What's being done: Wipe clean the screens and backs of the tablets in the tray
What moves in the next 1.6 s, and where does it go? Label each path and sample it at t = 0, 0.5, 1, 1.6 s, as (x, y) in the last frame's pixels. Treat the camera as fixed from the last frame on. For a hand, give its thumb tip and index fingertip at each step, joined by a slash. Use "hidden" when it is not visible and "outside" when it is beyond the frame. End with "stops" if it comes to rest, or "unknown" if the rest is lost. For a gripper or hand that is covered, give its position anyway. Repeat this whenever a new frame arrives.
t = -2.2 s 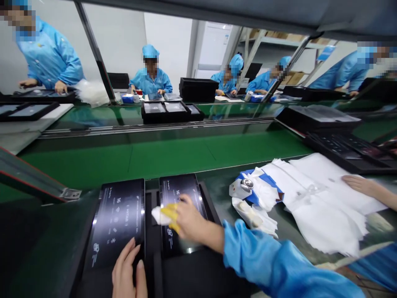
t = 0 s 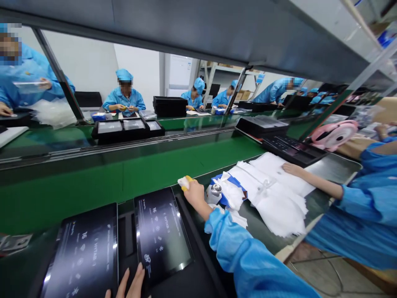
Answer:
small white wiping cloth: (183, 182) (161, 203) (153, 210) (158, 247)
right hand: (183, 186)/(184, 182) (169, 211)/(162, 198) (159, 220)/(153, 204) (169, 256)/(158, 239)

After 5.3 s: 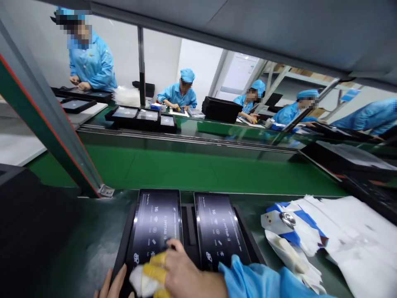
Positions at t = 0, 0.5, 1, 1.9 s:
small white wiping cloth: (143, 281) (138, 193) (140, 193) (135, 263)
right hand: (155, 273)/(146, 252) (143, 205)/(141, 194) (146, 206)/(144, 193) (148, 274)/(136, 254)

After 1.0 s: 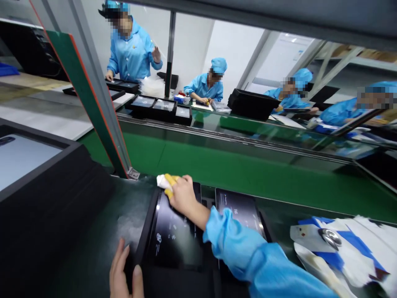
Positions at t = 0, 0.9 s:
small white wiping cloth: (163, 181) (158, 243)
right hand: (168, 194)/(166, 182) (169, 255)/(159, 234)

